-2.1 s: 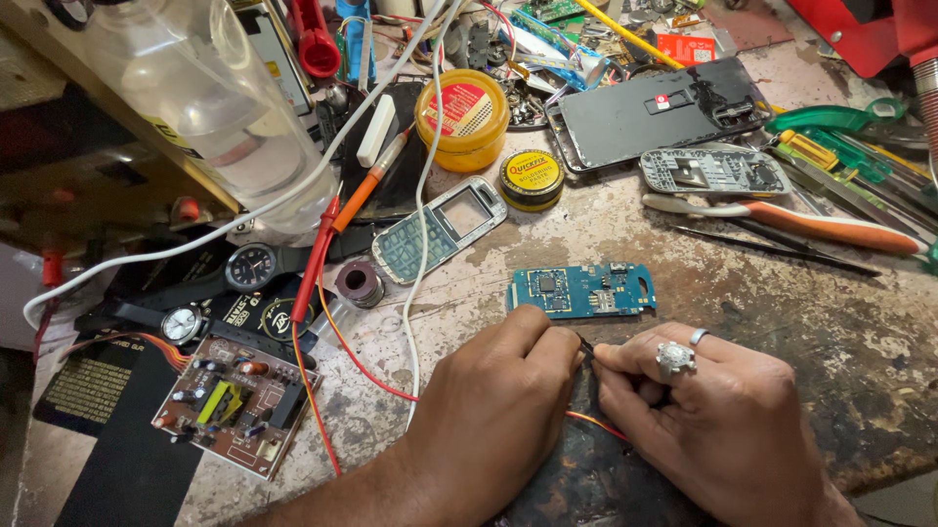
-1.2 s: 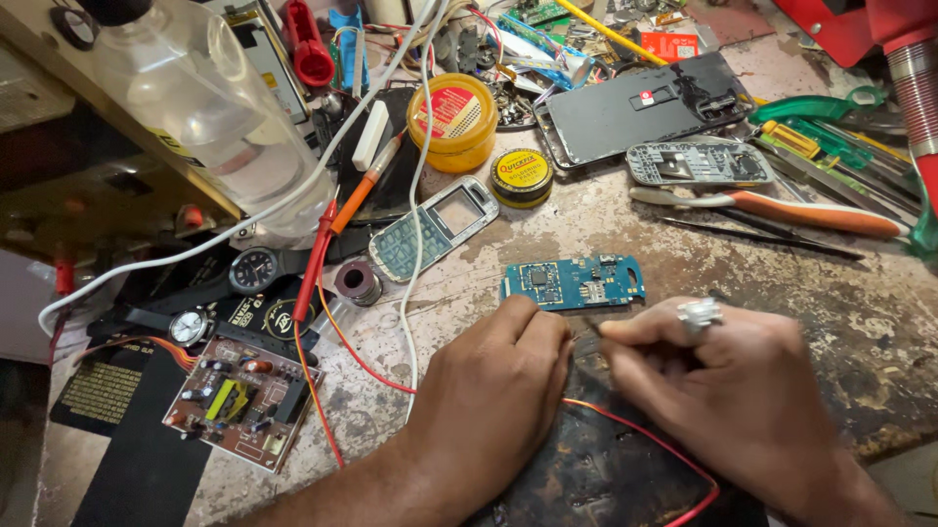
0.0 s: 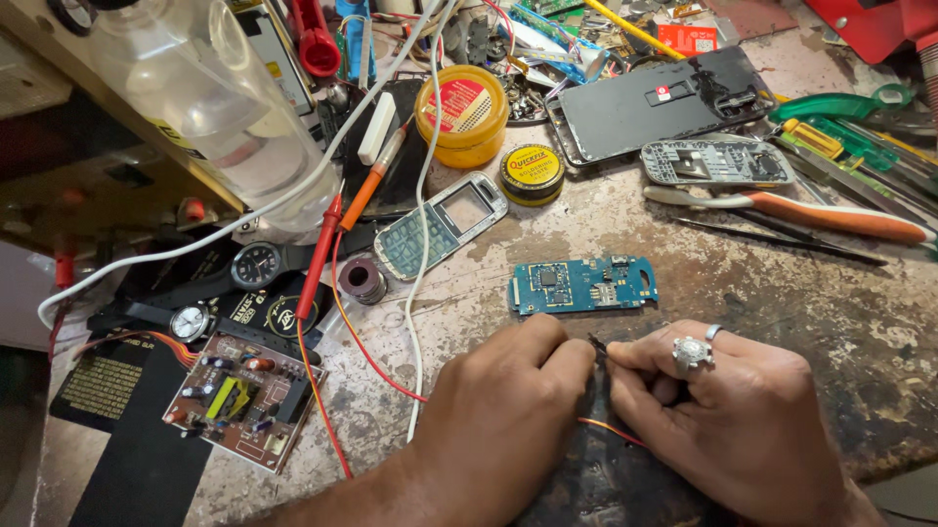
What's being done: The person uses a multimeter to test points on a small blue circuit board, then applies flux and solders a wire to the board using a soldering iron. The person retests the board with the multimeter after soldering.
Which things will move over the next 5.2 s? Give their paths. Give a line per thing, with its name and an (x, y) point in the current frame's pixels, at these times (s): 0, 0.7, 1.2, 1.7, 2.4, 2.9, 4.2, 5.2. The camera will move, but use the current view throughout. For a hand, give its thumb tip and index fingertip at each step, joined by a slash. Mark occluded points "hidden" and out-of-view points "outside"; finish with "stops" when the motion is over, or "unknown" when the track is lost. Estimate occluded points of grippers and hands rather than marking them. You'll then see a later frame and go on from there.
red and yellow wire: (598, 425) (592, 422) (600, 427) (603, 425) (609, 425) (607, 423) (614, 432) (637, 452)
left hand: (564, 385)/(573, 371) (586, 372)/(581, 361) (577, 378)/(583, 362) (585, 374)/(584, 358) (589, 360)/(576, 350) (590, 361)/(573, 360) (582, 365)/(570, 358) (600, 407)/(612, 383)
right hand: (613, 378)/(623, 352) (616, 381)/(626, 352) (636, 367)/(638, 333) (625, 371)/(620, 341) (618, 367)/(616, 341) (622, 368)/(620, 342) (612, 367)/(629, 358) (661, 373)/(649, 318)

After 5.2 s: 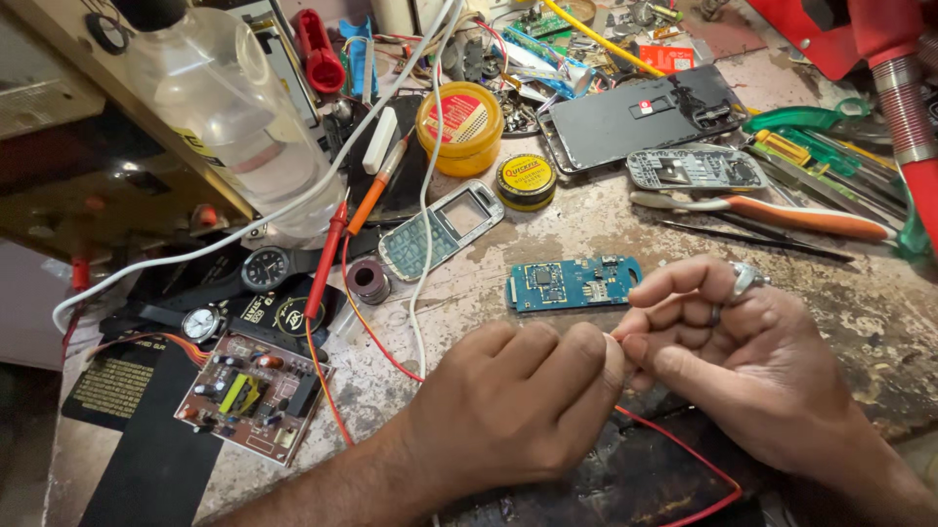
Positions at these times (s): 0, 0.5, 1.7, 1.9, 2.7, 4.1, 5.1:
red and yellow wire: (633, 417) (606, 396) (603, 394) (600, 390) (604, 384) (618, 395) (647, 386)
small yellow flux tin lid: (525, 174) (525, 174) (525, 174) (525, 174) (525, 174) (540, 167) (629, 62)
left hand: (600, 372)/(610, 348) (588, 329)/(588, 313) (592, 342)/(584, 341) (593, 338)/(586, 337) (587, 318)/(586, 319) (516, 224)/(514, 226) (558, 173)/(550, 179)
right hand: (654, 351)/(641, 301) (634, 332)/(647, 284) (612, 345)/(643, 300) (609, 340)/(636, 292) (636, 340)/(643, 266) (550, 203)/(528, 113) (621, 90)/(638, 11)

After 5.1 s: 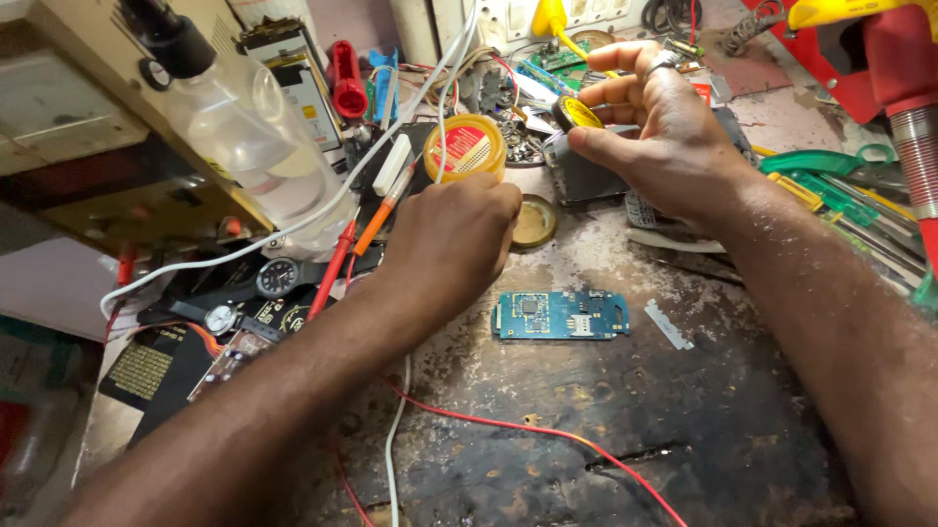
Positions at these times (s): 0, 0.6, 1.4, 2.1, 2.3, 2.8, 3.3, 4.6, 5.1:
red and yellow wire: (572, 436) (572, 436) (578, 440) (577, 444) (570, 449) (560, 466) (529, 493) (504, 476) (536, 477)
small yellow flux tin lid: (580, 116) (577, 122) (571, 142) (532, 209) (527, 213) (523, 223) (513, 221) stops
yellow soldering iron: (813, 13) (813, 13) (813, 13) (813, 13) (813, 13) (813, 13) (813, 13) hidden outside
left hand: (505, 219)/(498, 223) (511, 217)/(509, 214) (516, 210)/(509, 210) (494, 234)/(487, 230) (497, 288)/(490, 283) (476, 314)/(471, 316) (460, 350)/(454, 338) (375, 349)/(376, 345) (467, 433)/(464, 413)
right hand: (573, 142)/(592, 67) (572, 148)/(587, 67) (565, 168)/(580, 82) (539, 244)/(519, 156) (529, 252)/(516, 162) (514, 270)/(506, 187) (727, 99)/(819, 66) unknown

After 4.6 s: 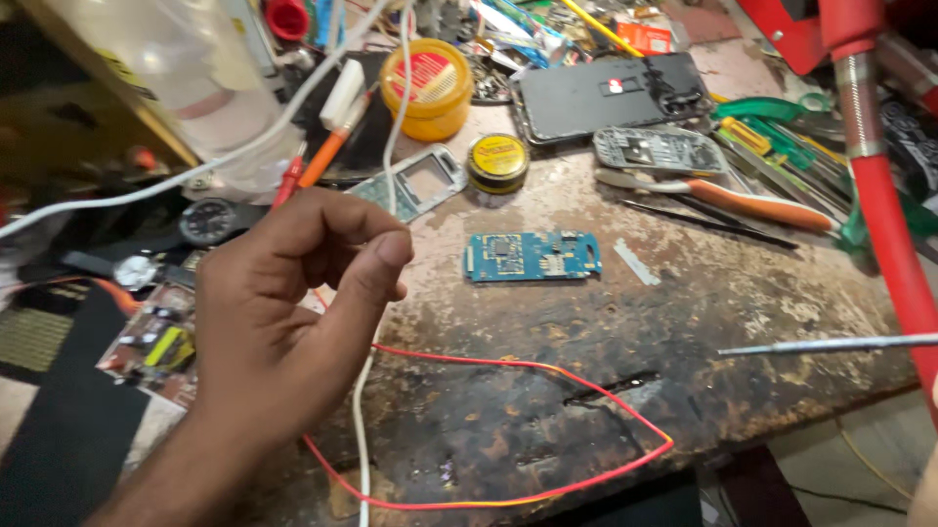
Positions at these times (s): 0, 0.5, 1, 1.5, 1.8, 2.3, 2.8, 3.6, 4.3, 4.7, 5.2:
red and yellow wire: (545, 367) (564, 374) (567, 377) (555, 362) (537, 338) (536, 338) (535, 340) (538, 341) (537, 338) (537, 339) (525, 332)
yellow soldering iron: hidden outside outside (824, 267) (829, 285) (810, 289) (809, 292) (814, 298) (808, 292) (824, 296) (665, 162)
left hand: (402, 249)/(400, 247) (493, 339)/(488, 320) (498, 328)/(495, 313) (521, 287)/(515, 283) (510, 275)/(505, 272) (510, 279)/(504, 278) (510, 283)/(502, 279) (511, 282)/(503, 278) (511, 280)/(502, 277) (509, 281)/(501, 277) (469, 232)/(466, 228)

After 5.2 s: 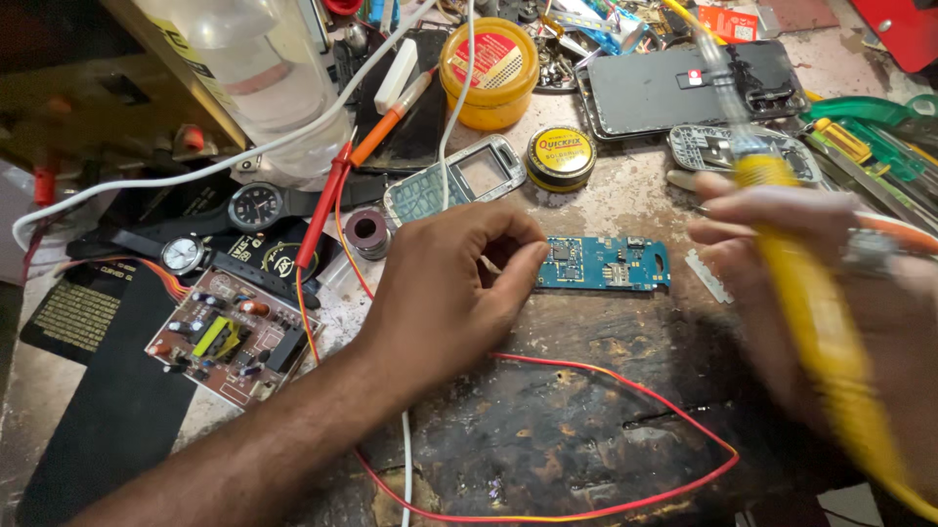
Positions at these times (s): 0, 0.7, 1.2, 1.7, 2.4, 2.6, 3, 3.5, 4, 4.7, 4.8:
red and yellow wire: (598, 370) (594, 366) (592, 363) (587, 353) stops
yellow soldering iron: (768, 183) (722, 222) (858, 187) (807, 148) (790, 179) (784, 179) (781, 177) (780, 172) stops
small blue circuit board: (598, 263) (626, 294) (625, 282) stops
left hand: (540, 253)/(535, 247) (546, 278)/(544, 264) (540, 276)/(536, 269) (535, 274)/(530, 265) (536, 270)/(534, 263) stops
right hand: (714, 274)/(742, 216) (674, 323)/(705, 239) (907, 253)/(904, 212) (843, 128)/(828, 111) (847, 134)/(823, 137) (851, 133)/(824, 141) (860, 128)/(825, 146) (866, 118)/(826, 146) (865, 108)/(825, 138) stops

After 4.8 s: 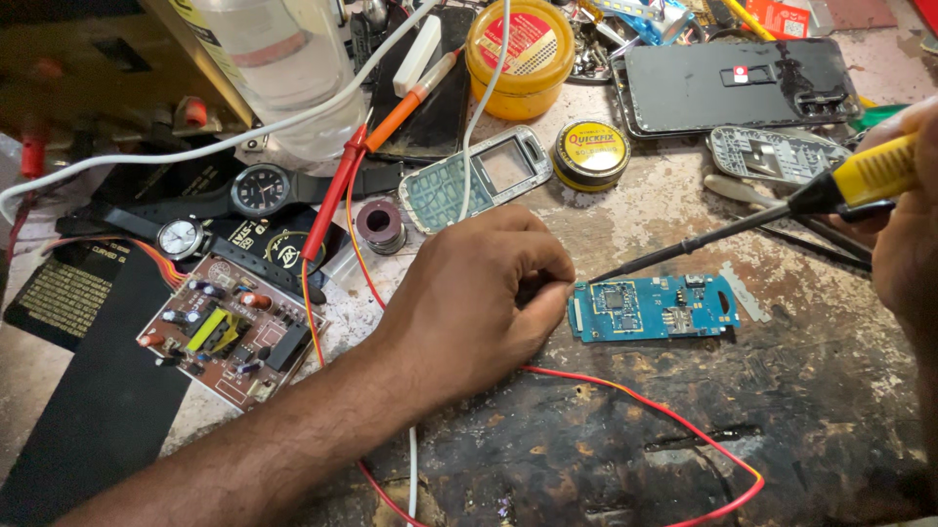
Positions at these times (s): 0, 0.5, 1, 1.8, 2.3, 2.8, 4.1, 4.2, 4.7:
yellow soldering iron: (832, 189) (823, 195) (825, 195) hidden hidden (854, 373) hidden hidden hidden

